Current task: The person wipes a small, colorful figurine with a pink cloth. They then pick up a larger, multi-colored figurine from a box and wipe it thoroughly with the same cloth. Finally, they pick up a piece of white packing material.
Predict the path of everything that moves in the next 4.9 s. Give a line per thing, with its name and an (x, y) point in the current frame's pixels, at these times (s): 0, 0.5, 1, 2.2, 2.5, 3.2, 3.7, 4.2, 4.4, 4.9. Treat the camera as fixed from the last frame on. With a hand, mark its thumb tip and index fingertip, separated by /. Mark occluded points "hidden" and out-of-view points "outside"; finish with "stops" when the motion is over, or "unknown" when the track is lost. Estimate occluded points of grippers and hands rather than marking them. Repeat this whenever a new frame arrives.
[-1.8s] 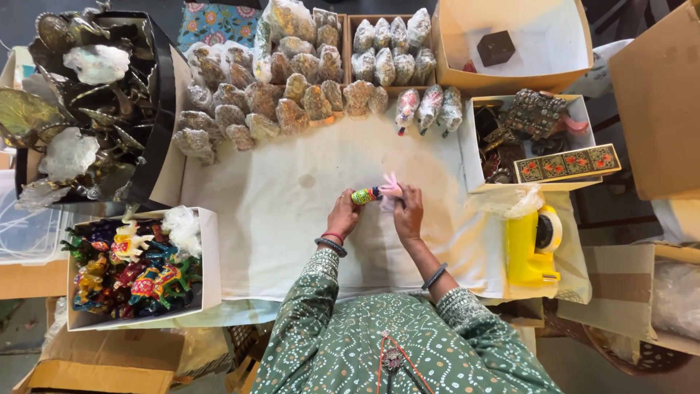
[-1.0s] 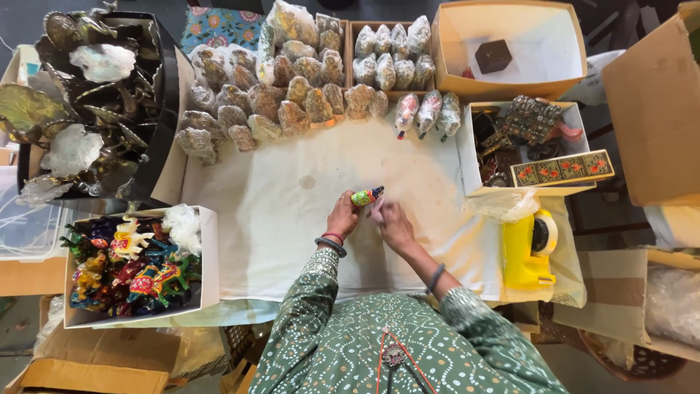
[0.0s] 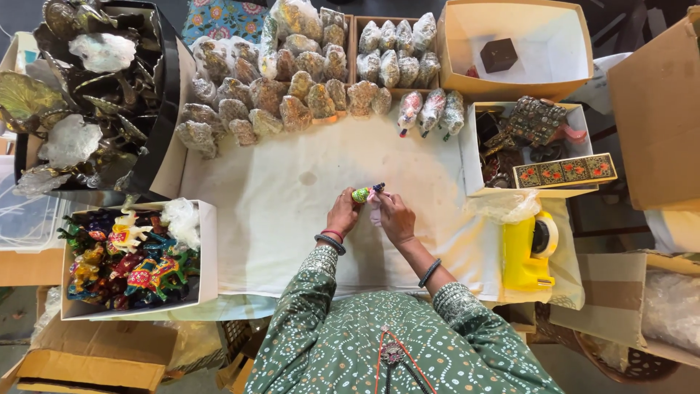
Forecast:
dark blue painted camel figurine: (363, 194) (365, 194) hidden (365, 195) (364, 196) (358, 203) (364, 210) (359, 202) (365, 211) (359, 210)
pink cloth: (375, 208) (397, 195) (352, 187) (380, 200) (379, 211) (390, 212) (369, 183) (398, 206) (371, 205) (372, 197)
left hand: (360, 203)/(356, 193) (361, 203)/(356, 193) (359, 203)/(354, 192) (359, 203)/(354, 193) (357, 201)/(346, 181) (343, 188)/(368, 187) (353, 191)/(373, 195) (367, 213)/(363, 181) (377, 221)/(377, 196) (369, 220)/(373, 211)
right hand: (382, 203)/(376, 192) (400, 200)/(401, 187) (354, 182)/(357, 180) (376, 195)/(377, 181) (375, 199)/(378, 189) (381, 213)/(385, 199) (367, 181)/(369, 170) (394, 210)/(391, 201) (375, 201)/(370, 191) (369, 192)/(368, 183)

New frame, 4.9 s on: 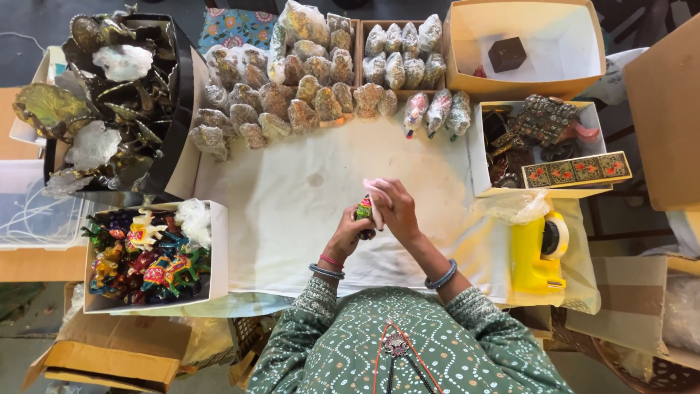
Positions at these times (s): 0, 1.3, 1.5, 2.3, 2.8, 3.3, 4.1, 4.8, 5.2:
dark blue painted camel figurine: (364, 212) (362, 210) (368, 214) (370, 211) (386, 201) (378, 196) (377, 202) (373, 189) (370, 188)
pink cloth: (376, 199) (377, 211) (393, 210) (381, 215) (411, 217) (399, 201) (406, 194) (392, 206) (395, 205)
left hand: (375, 223)/(379, 214) (363, 203)/(373, 199) (366, 205)/(377, 200) (360, 194)/(374, 196) (379, 208)/(380, 192) (378, 207)/(372, 189) (380, 212)/(374, 191) (374, 200)/(366, 184) (362, 196)/(359, 183)
right hand: (373, 194)/(372, 185) (377, 217)/(374, 198) (391, 215)/(387, 203) (371, 227)/(376, 199) (413, 194)/(402, 197) (394, 197)/(401, 187) (407, 187)/(413, 186) (394, 205)/(395, 185) (399, 194)/(401, 181)

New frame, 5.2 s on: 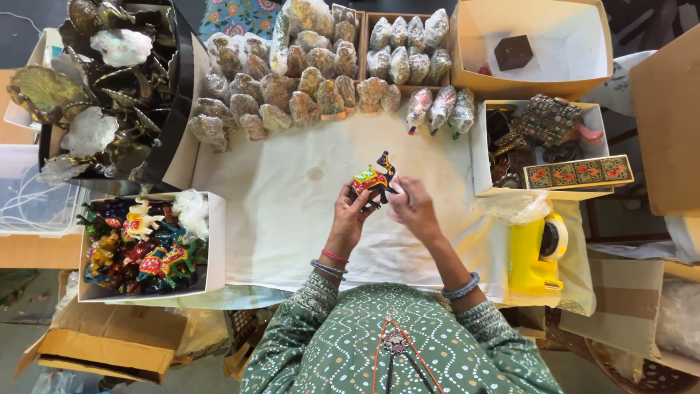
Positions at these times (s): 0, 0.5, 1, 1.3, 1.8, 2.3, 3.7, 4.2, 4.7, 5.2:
dark blue painted camel figurine: (373, 183) (373, 190) (364, 182) (359, 188) (376, 194) (371, 191) (369, 187) (363, 180) stops
pink cloth: (397, 200) (400, 209) (370, 198) (408, 203) (378, 222) (396, 197) (389, 214) (391, 222) (382, 202) (392, 209)
left hand: (364, 190)/(362, 177) (367, 193)/(364, 183) (360, 189)/(354, 182) (345, 187)/(353, 185) (362, 191)/(375, 189) (355, 186)/(366, 191) (356, 185)/(371, 188) (356, 182)/(362, 188) (367, 191)/(362, 185) (359, 183)/(368, 184)
right hand: (402, 190)/(404, 176) (391, 203)/(394, 197) (372, 215)/(371, 186) (405, 210)/(406, 191) (383, 214)/(381, 197) (404, 206)/(398, 190) (386, 216)/(382, 199) (384, 217)/(387, 202) (381, 204)/(384, 178) (386, 217)/(383, 199)

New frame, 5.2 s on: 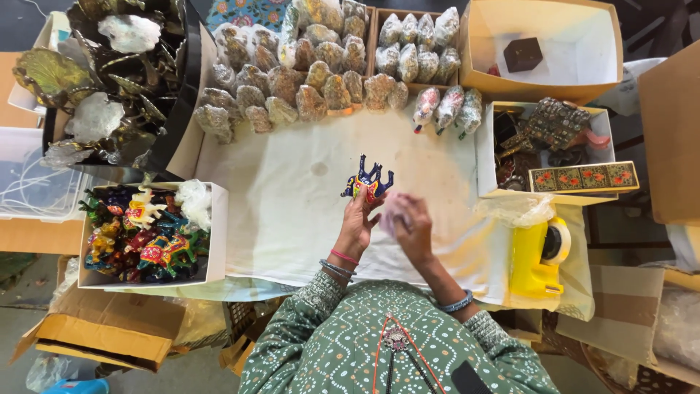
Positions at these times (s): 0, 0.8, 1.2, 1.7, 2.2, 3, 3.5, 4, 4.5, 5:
pink cloth: (395, 212) (407, 216) (376, 197) (360, 202) (370, 204) (360, 208) (367, 202) (375, 212) (370, 210) (369, 205)
left hand: (363, 185)/(372, 186) (363, 190)/(354, 180) (363, 201)/(357, 188) (360, 203)/(358, 188) (365, 202)/(357, 188) (358, 201)/(357, 187) (363, 205)/(357, 188) (366, 203)/(358, 188) (364, 204)/(357, 189) (355, 202)/(354, 190)
right hand: (389, 219)/(386, 201) (409, 217)/(409, 197) (378, 199)/(379, 179) (362, 213)/(355, 195) (375, 208)/(370, 191) (361, 212)/(352, 195) (371, 206)/(364, 189) (374, 216)/(368, 199) (369, 213)/(360, 200) (356, 206)/(353, 194)

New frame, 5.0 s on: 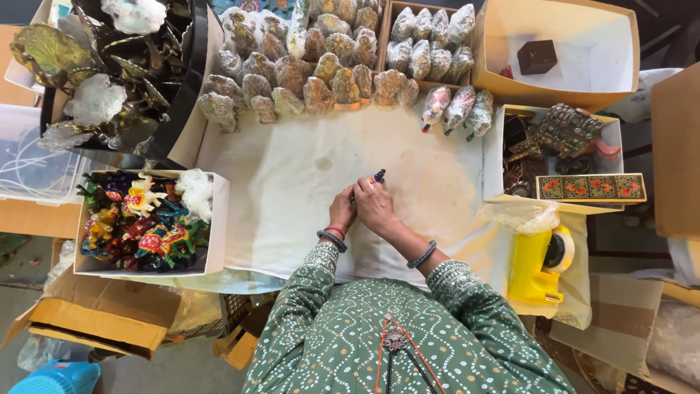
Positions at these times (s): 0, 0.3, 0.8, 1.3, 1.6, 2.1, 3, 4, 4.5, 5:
pink cloth: (375, 199) (374, 196) (373, 178) (370, 173) (390, 193) (380, 178) (373, 210) (422, 208) (371, 192) (377, 169)
left hand: (359, 195)/(360, 183) (366, 199)/(363, 184) (372, 199)/(363, 183) (373, 199)/(364, 185) (373, 198)/(364, 185) (369, 199)/(361, 184) (368, 199)/(359, 187) (360, 185)/(368, 164) (355, 184)/(355, 176) (354, 183)/(354, 173)
right hand: (362, 200)/(358, 187) (371, 213)/(363, 194) (374, 174)/(377, 162) (374, 168)/(377, 159) (391, 196)/(388, 181) (387, 163)/(379, 162) (377, 206)/(381, 193) (414, 213)/(425, 197) (371, 201)/(367, 186) (376, 179)/(379, 166)

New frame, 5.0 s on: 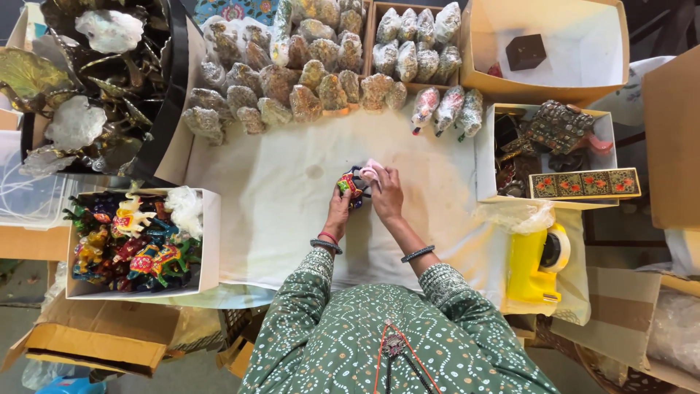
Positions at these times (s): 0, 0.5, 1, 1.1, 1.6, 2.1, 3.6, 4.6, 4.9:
dark blue painted camel figurine: (350, 185) (347, 183) (357, 183) (363, 176) (372, 183) (369, 183) (378, 169) (373, 183) (373, 183)
pink cloth: (371, 172) (366, 168) (397, 183) (408, 181) (380, 167) (366, 170) (465, 225) (468, 209) (466, 201)
left hand: (348, 186)/(347, 176) (348, 185)/(347, 175) (360, 182)/(353, 171) (368, 181)/(358, 168) (377, 185)/(370, 180) (377, 188)/(369, 184) (370, 166)/(373, 167) (292, 257)/(293, 252) (263, 275)/(265, 270)
right hand: (370, 182)/(372, 168) (358, 179)/(359, 175) (396, 191)/(394, 179) (406, 186)/(406, 177) (378, 170)/(377, 165) (370, 175)/(369, 167) (459, 230)/(464, 219) (456, 216)/(460, 205) (451, 207)/(464, 195)

